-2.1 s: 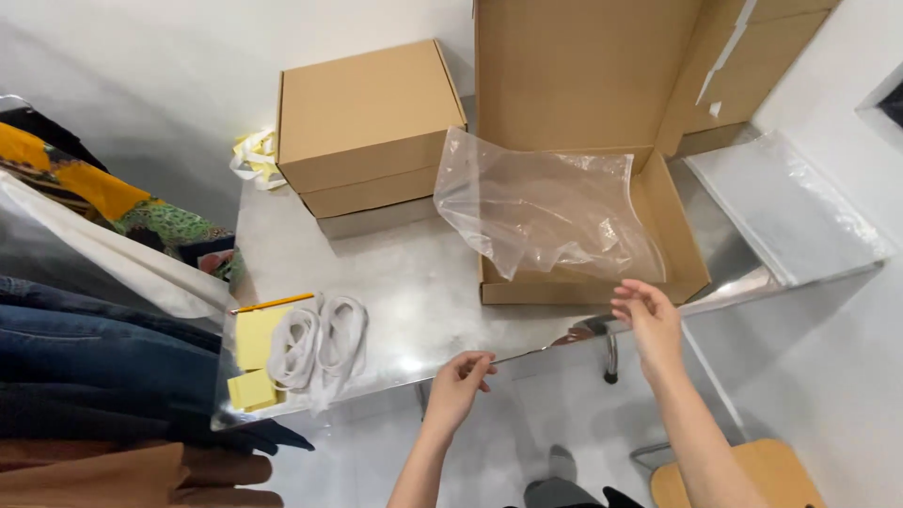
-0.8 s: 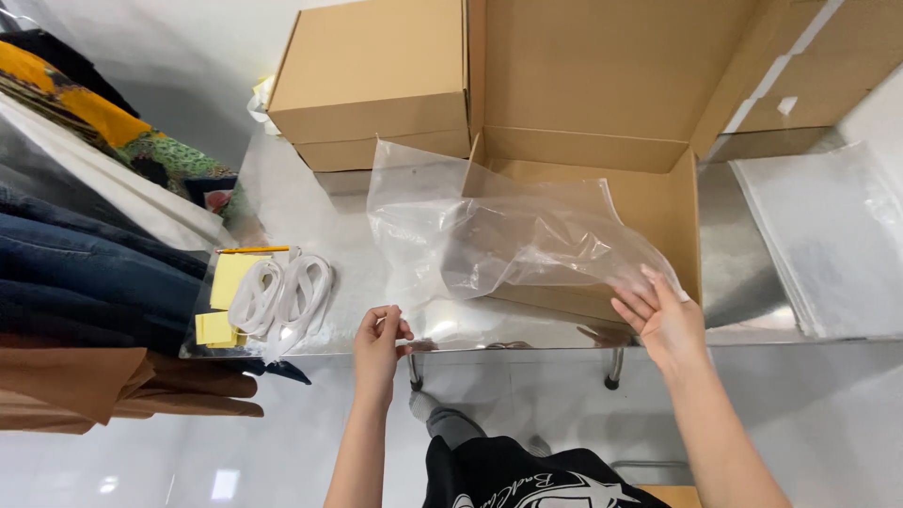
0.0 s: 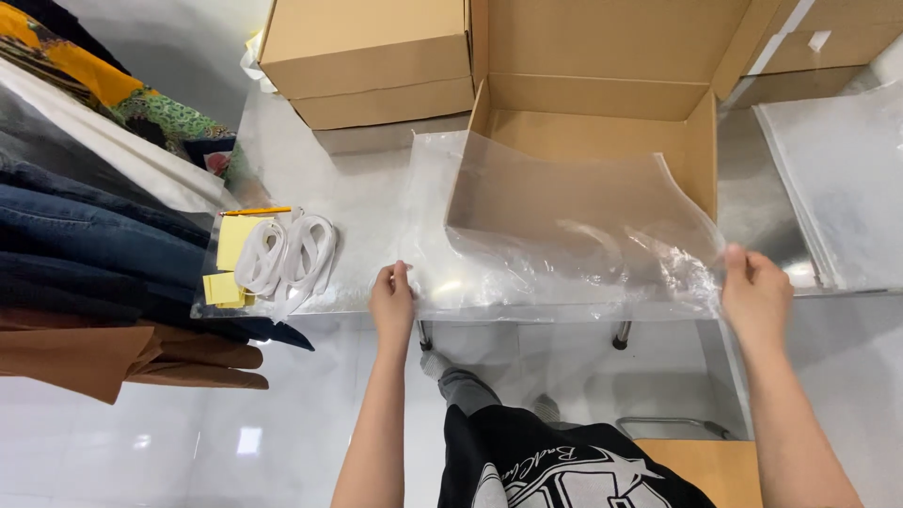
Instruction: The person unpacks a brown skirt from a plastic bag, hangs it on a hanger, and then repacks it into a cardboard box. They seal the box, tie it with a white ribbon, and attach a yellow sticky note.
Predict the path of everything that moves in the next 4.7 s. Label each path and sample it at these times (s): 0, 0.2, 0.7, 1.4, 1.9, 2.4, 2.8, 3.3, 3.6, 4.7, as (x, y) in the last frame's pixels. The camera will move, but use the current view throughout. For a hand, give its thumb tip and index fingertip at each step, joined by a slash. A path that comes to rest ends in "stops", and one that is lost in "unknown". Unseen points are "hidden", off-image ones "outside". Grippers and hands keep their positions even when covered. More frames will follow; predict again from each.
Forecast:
clear plastic zip bag: (562, 233) (563, 244) (568, 254) (571, 243) (579, 263) (576, 246) (570, 233) (561, 210) (553, 230) (517, 302)
left hand: (398, 265)/(413, 274) (376, 273)/(392, 281) (401, 275)/(417, 286) (406, 218)/(419, 233) (406, 239)/(421, 242) (421, 193)/(417, 187) (415, 143)/(426, 157) (410, 153)/(416, 153) (497, 318)/(507, 346) (523, 455)/(526, 470)
right hand: (735, 246)/(728, 273) (755, 266)/(748, 276) (745, 269)/(723, 301) (748, 243)/(729, 274) (742, 257)/(741, 248) (734, 248)/(735, 231) (735, 229)/(727, 241) (711, 246)/(703, 252) (699, 248)/(703, 247) (530, 454)/(531, 485)

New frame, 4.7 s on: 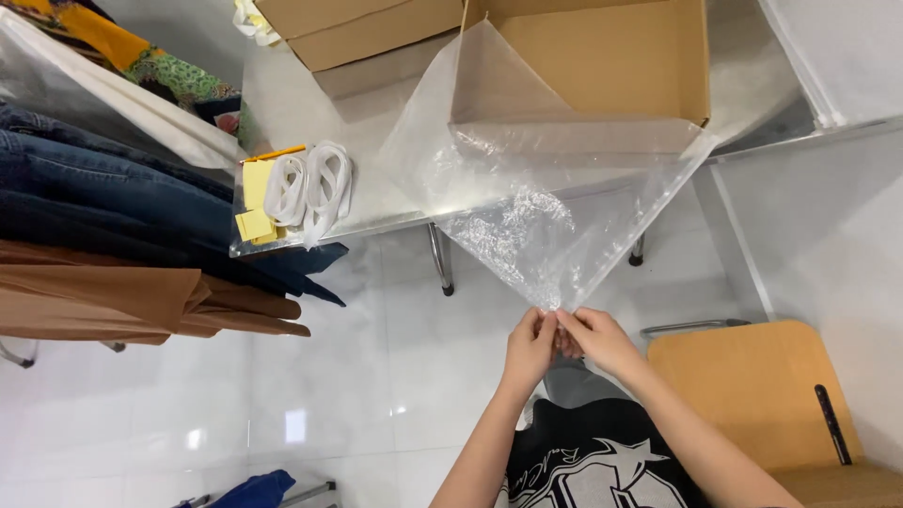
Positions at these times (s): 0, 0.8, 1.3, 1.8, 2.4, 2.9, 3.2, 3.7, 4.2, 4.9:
clear plastic zip bag: (529, 176) (532, 184) (511, 181) (538, 194) (517, 178) (525, 199) (560, 241) (630, 276) (655, 232) (854, 20)
left hand: (551, 315)/(556, 329) (526, 323)/(535, 337) (451, 313)/(453, 328) (454, 255)/(460, 256) (458, 237)/(459, 245) (442, 248)/(456, 249) (457, 267)/(465, 261) (483, 275)/(495, 268) (504, 183)/(511, 197) outside
right hand: (558, 310)/(562, 339) (617, 253)/(610, 278) (687, 195)/(675, 218) (708, 238)/(699, 248) (618, 164)/(617, 157) (629, 181)/(622, 173) (682, 224)/(669, 221) (805, 262)/(788, 259) (867, 208)/(852, 191) outside

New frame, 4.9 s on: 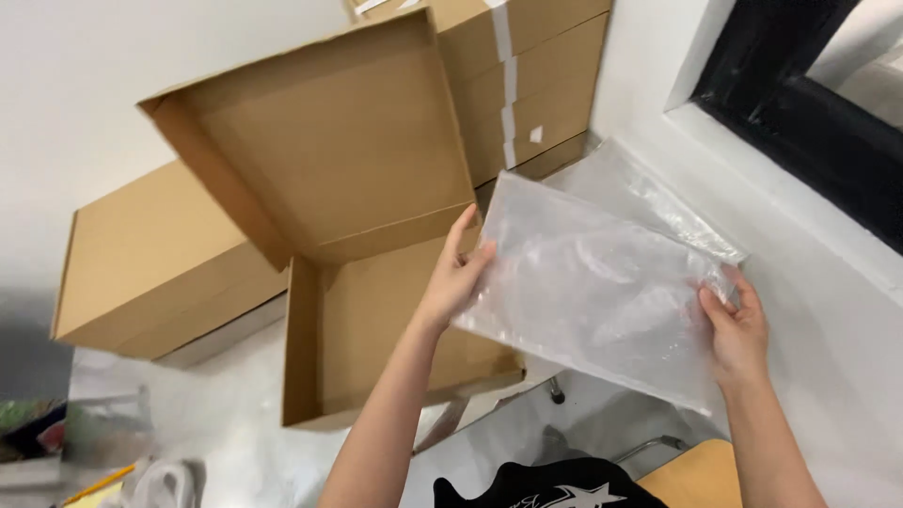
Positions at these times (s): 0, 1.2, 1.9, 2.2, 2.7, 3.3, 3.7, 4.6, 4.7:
clear plastic zip bag: (600, 289) (637, 213) (632, 222) (635, 219) (634, 216) (633, 222) (635, 208) stops
left hand: (492, 243)/(474, 206) (567, 213)/(558, 221) (663, 222)/(677, 201) (658, 207)/(674, 188) (642, 180)/(649, 158) (618, 184)/(630, 172) (643, 243)/(636, 212) (503, 256)/(500, 249) (431, 276)/(434, 259)
right hand: (704, 291)/(725, 267) (723, 240)/(759, 216) (645, 237)/(672, 208) (645, 230)/(674, 205) (643, 229)/(672, 208) (643, 229)/(671, 210) (644, 228)/(672, 207) (632, 234)/(660, 207) (627, 231)/(645, 208)

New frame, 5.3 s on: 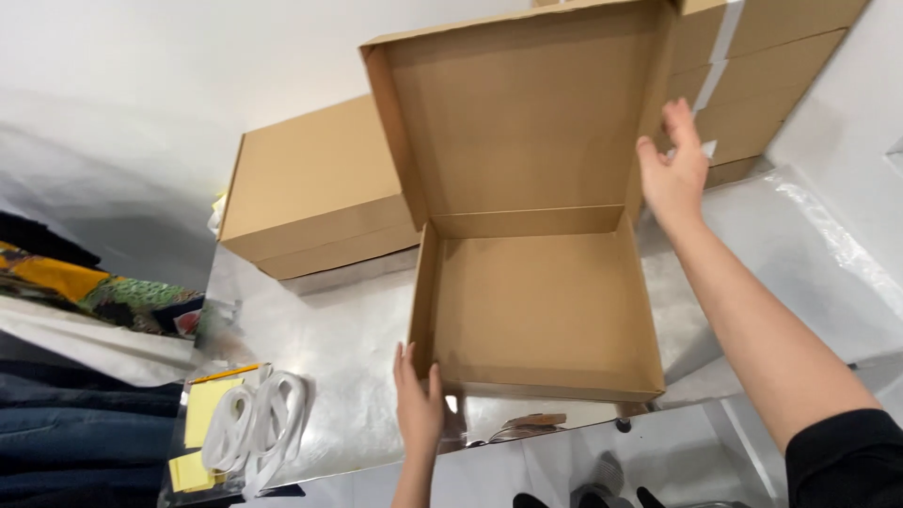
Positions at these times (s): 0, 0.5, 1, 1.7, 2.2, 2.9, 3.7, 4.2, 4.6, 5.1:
plain cardboard mailer box: (536, 303) (537, 307) (533, 311) (541, 310) (536, 317) (540, 349) (523, 333) (522, 303) (517, 300) (527, 305)
left hand: (432, 368)/(411, 345) (427, 373)/(409, 347) (424, 371)/(406, 345) (391, 366)/(391, 350) (423, 370)/(404, 351) (417, 398)/(410, 399) (290, 382)/(334, 339) (306, 342)/(343, 308) (300, 303)/(307, 248) (313, 278)/(339, 246)
right hand: (645, 139)/(669, 102) (632, 139)/(654, 116) (652, 258)/(655, 223) (664, 478)/(682, 461) (645, 376)/(666, 364) (652, 414)/(668, 418) (785, 397)/(723, 343) (761, 349)/(722, 292) (771, 302)/(797, 237) (770, 260)/(766, 226)

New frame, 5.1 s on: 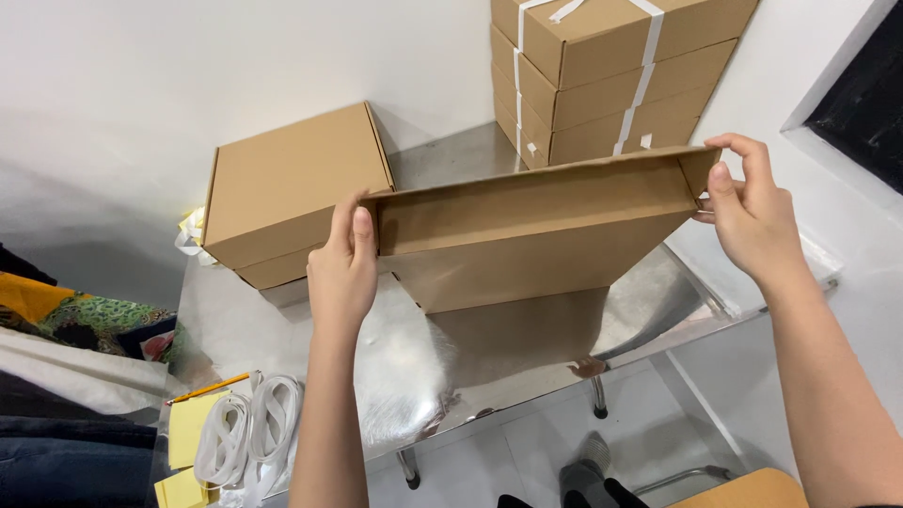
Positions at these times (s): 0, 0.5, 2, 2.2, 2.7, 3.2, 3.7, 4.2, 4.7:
plain cardboard mailer box: (533, 240) (530, 244) (260, 129) (270, 128) (267, 134) (294, 132) stops
cardboard box tied with white ribbon: (614, 28) (614, 28) (614, 28) (614, 28) (614, 28) (614, 28) (614, 28) (614, 28) outside
left hand: (359, 211)/(369, 196) (394, 258)/(373, 252) (166, 222)/(142, 218) (196, 221)/(175, 218) (210, 228)/(191, 228) (270, 233)/(246, 247) (416, 158)/(388, 178) (586, 91)/(574, 95) (593, 78)/(582, 79)
right hand: (717, 164)/(709, 147) (669, 199)/(692, 178) (352, 138)/(376, 102) (360, 149)/(382, 119) (363, 178)/(387, 154) (436, 174)/(440, 156) (588, 120)/(583, 110) (706, 90)/(695, 84) (696, 8)/(672, 51)

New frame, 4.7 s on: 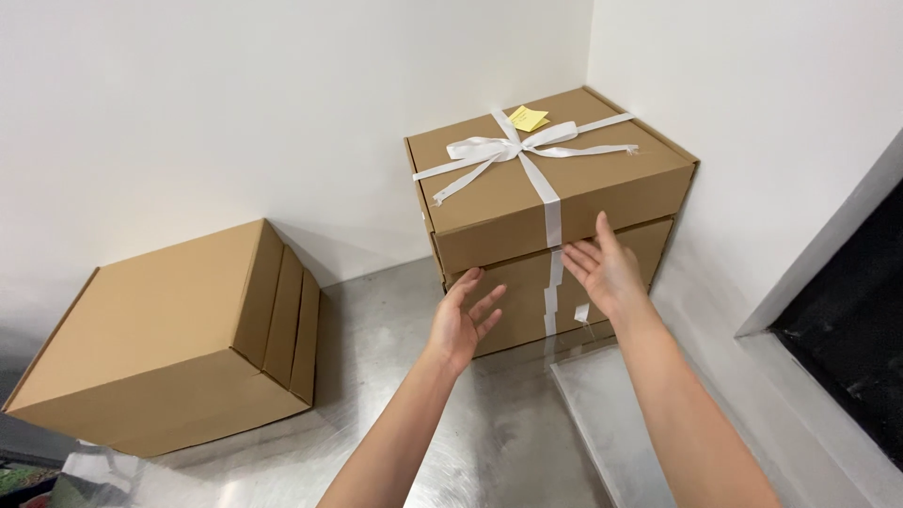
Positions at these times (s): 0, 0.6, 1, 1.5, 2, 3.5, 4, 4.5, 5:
cardboard box tied with white ribbon: (536, 162) (540, 183) (485, 250) (440, 430) outside outside outside outside outside
yellow sticky note: (528, 119) (525, 134) (436, 187) (369, 360) (333, 468) (395, 416) (375, 448) outside outside
left hand: (473, 284)/(477, 271) (432, 302)/(448, 305) (289, 362)/(346, 346) outside outside outside outside outside outside
right hand: (598, 209)/(595, 236) (572, 206)/(586, 234) (547, 315)/(543, 332) outside outside (388, 454)/(403, 445) (373, 465)/(378, 454) outside outside

